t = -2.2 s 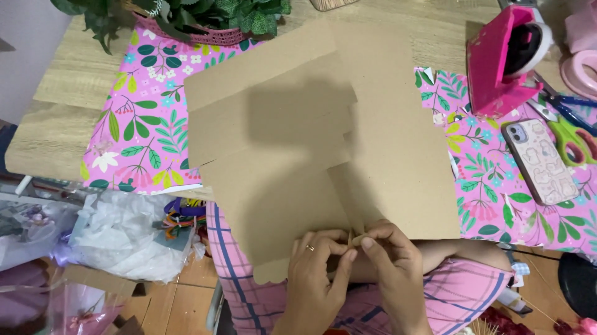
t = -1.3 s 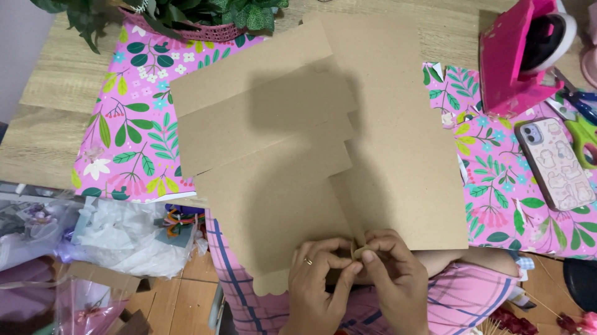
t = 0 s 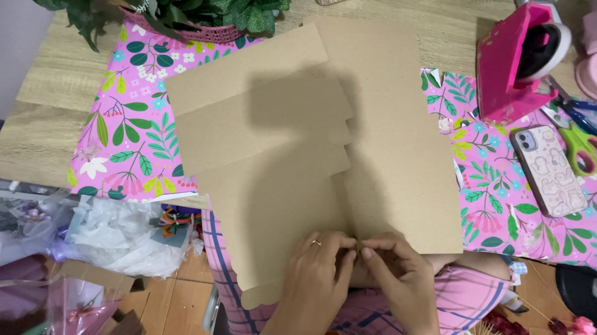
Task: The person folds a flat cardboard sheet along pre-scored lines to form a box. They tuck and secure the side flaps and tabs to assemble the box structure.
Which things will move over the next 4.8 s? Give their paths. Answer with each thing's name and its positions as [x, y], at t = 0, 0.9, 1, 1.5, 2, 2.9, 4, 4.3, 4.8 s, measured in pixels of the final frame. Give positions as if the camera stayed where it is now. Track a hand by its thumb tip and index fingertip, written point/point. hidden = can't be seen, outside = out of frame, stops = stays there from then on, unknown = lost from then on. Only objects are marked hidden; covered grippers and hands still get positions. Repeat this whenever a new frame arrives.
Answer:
brown cardboard box blank: [264, 163] [262, 159] [260, 159] [257, 187] [263, 203] [382, 247] [388, 238] stops
left hand: [351, 252]/[350, 247] [361, 241]/[360, 240] [367, 231]/[361, 237] [383, 187]/[379, 196] [367, 169]/[364, 170] [329, 127]/[338, 105] [403, 118]/[402, 119] [405, 121]/[402, 118] [405, 124]/[402, 119]
right hand: [366, 252]/[364, 245] [381, 257]/[371, 249] [384, 254]/[378, 245] [397, 222]/[398, 209] [382, 178]/[384, 183] [436, 150]/[440, 134] [421, 123]/[428, 119] [425, 126]/[430, 122] [431, 127]/[433, 132]

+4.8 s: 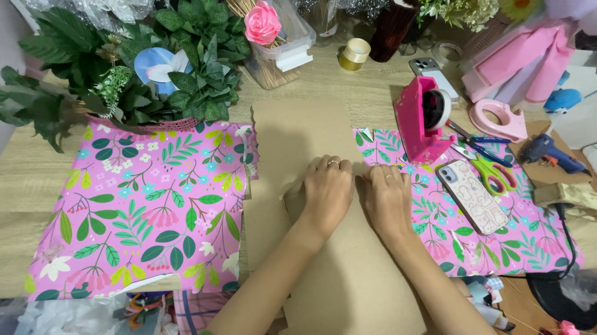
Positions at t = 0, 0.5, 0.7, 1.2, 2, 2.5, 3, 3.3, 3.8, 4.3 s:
brown cardboard box blank: [356, 284] [354, 284] [353, 283] [352, 282] [354, 281] [341, 283] [281, 261] [268, 231] [264, 232] [261, 232]
left hand: [346, 178]/[343, 173] [346, 177]/[344, 174] [345, 178]/[343, 174] [344, 177]/[341, 177] [335, 175]/[340, 177] [331, 171]/[341, 169] [367, 168]/[370, 175] [389, 180]/[391, 186] [383, 211]/[379, 211] [371, 217]/[364, 219]
right hand: [367, 177]/[368, 181] [369, 181]/[368, 179] [368, 182]/[367, 180] [353, 189]/[356, 187] [365, 187]/[347, 181] [377, 193]/[373, 181] [383, 199]/[384, 208] [378, 217]/[382, 227] [380, 231]/[379, 243] [379, 250]/[379, 248]

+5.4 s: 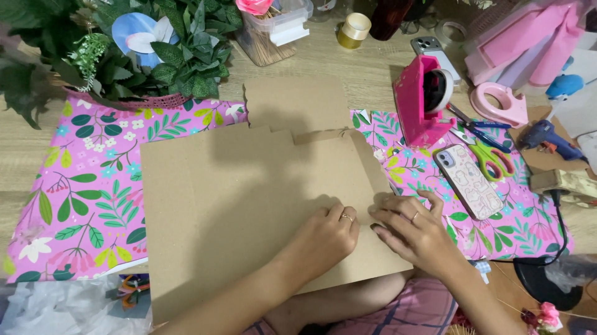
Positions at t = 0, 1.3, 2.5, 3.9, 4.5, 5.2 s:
brown cardboard box blank: [261, 214] [252, 211] [257, 211] [254, 223] [244, 254] [252, 276]
left hand: [341, 225]/[344, 229] [320, 198]/[318, 202] [349, 205]/[354, 194] [354, 209]/[362, 208] [370, 191]/[362, 193] [353, 199]/[341, 197]
right hand: [378, 227]/[374, 214] [339, 237]/[331, 215] [397, 210]/[379, 203] [391, 211]/[394, 213] [374, 204]/[381, 194] [364, 204]/[371, 184]

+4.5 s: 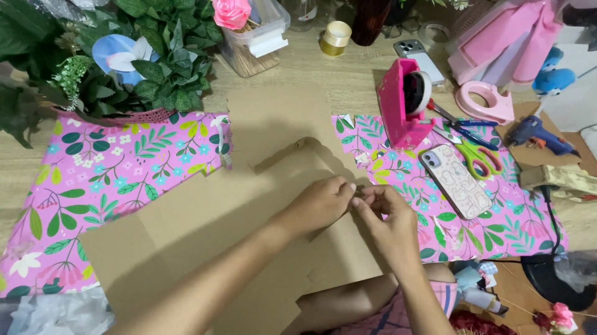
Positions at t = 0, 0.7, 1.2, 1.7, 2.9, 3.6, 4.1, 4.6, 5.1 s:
brown cardboard box blank: [229, 256] [238, 278] [238, 275] [241, 271] [243, 269] [243, 271] [244, 268] [243, 271] [278, 268]
left hand: [350, 189]/[346, 193] [332, 198]/[325, 197] [340, 179]/[334, 191] [341, 190]/[341, 194] [347, 206]/[343, 208] [348, 212]/[344, 216] [347, 212]/[351, 213] [353, 219]/[346, 209] [330, 242]/[334, 222]
right hand: [356, 202]/[363, 192] [347, 203]/[353, 183] [344, 203]/[360, 183] [351, 207]/[351, 210] [356, 205]/[353, 208] [358, 211]/[359, 216] [358, 210]/[357, 214] [355, 206]/[360, 207] [364, 182]/[363, 168]

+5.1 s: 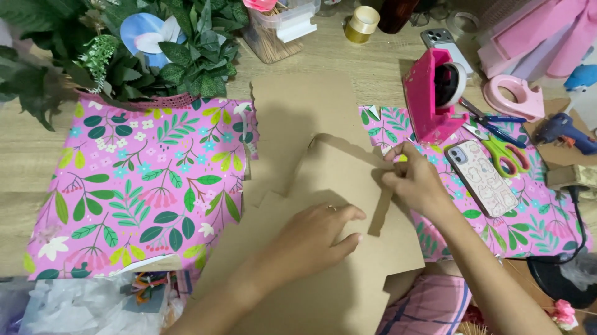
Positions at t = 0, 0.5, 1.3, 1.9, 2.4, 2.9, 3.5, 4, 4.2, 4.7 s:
brown cardboard box blank: [298, 261] [330, 240] [329, 255] [343, 248] [334, 222] [335, 215] [333, 218] [338, 201] [331, 191] [335, 178]
left hand: [359, 238]/[362, 218] [340, 256]/[344, 213] [347, 254]/[346, 221] [346, 256]/[345, 216] [303, 263]/[300, 223] [247, 313]/[268, 283] [243, 313]/[272, 282] [283, 284]/[292, 284] [305, 301]/[311, 294] [358, 259]/[363, 223]
right hand: [389, 178]/[388, 164] [391, 122]/[387, 114] [404, 198]/[395, 181] [423, 191]/[437, 169] [410, 168]/[424, 141] [441, 289]/[425, 284] [432, 282]/[417, 267] [413, 261]/[425, 222] [411, 242]/[416, 222] [407, 230]/[409, 195]

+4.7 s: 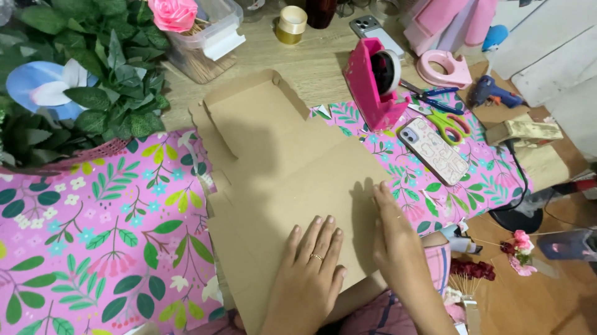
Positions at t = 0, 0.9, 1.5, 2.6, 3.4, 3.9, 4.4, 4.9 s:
brown cardboard box blank: [303, 191] [307, 193] [301, 197] [301, 205] [311, 189] [307, 188] stops
left hand: [345, 267]/[341, 230] [346, 258]/[331, 215] [252, 307]/[276, 258] [266, 286]/[273, 250] [326, 262]/[309, 222] [316, 245]/[313, 199] [313, 246]/[311, 200] [370, 279]/[336, 222]
right hand: [383, 223]/[377, 189] [355, 257]/[368, 220] [320, 324]/[325, 274] [305, 293]/[297, 281] [359, 264]/[364, 238] [341, 276]/[320, 253] [348, 297]/[331, 271] [437, 241]/[429, 232]

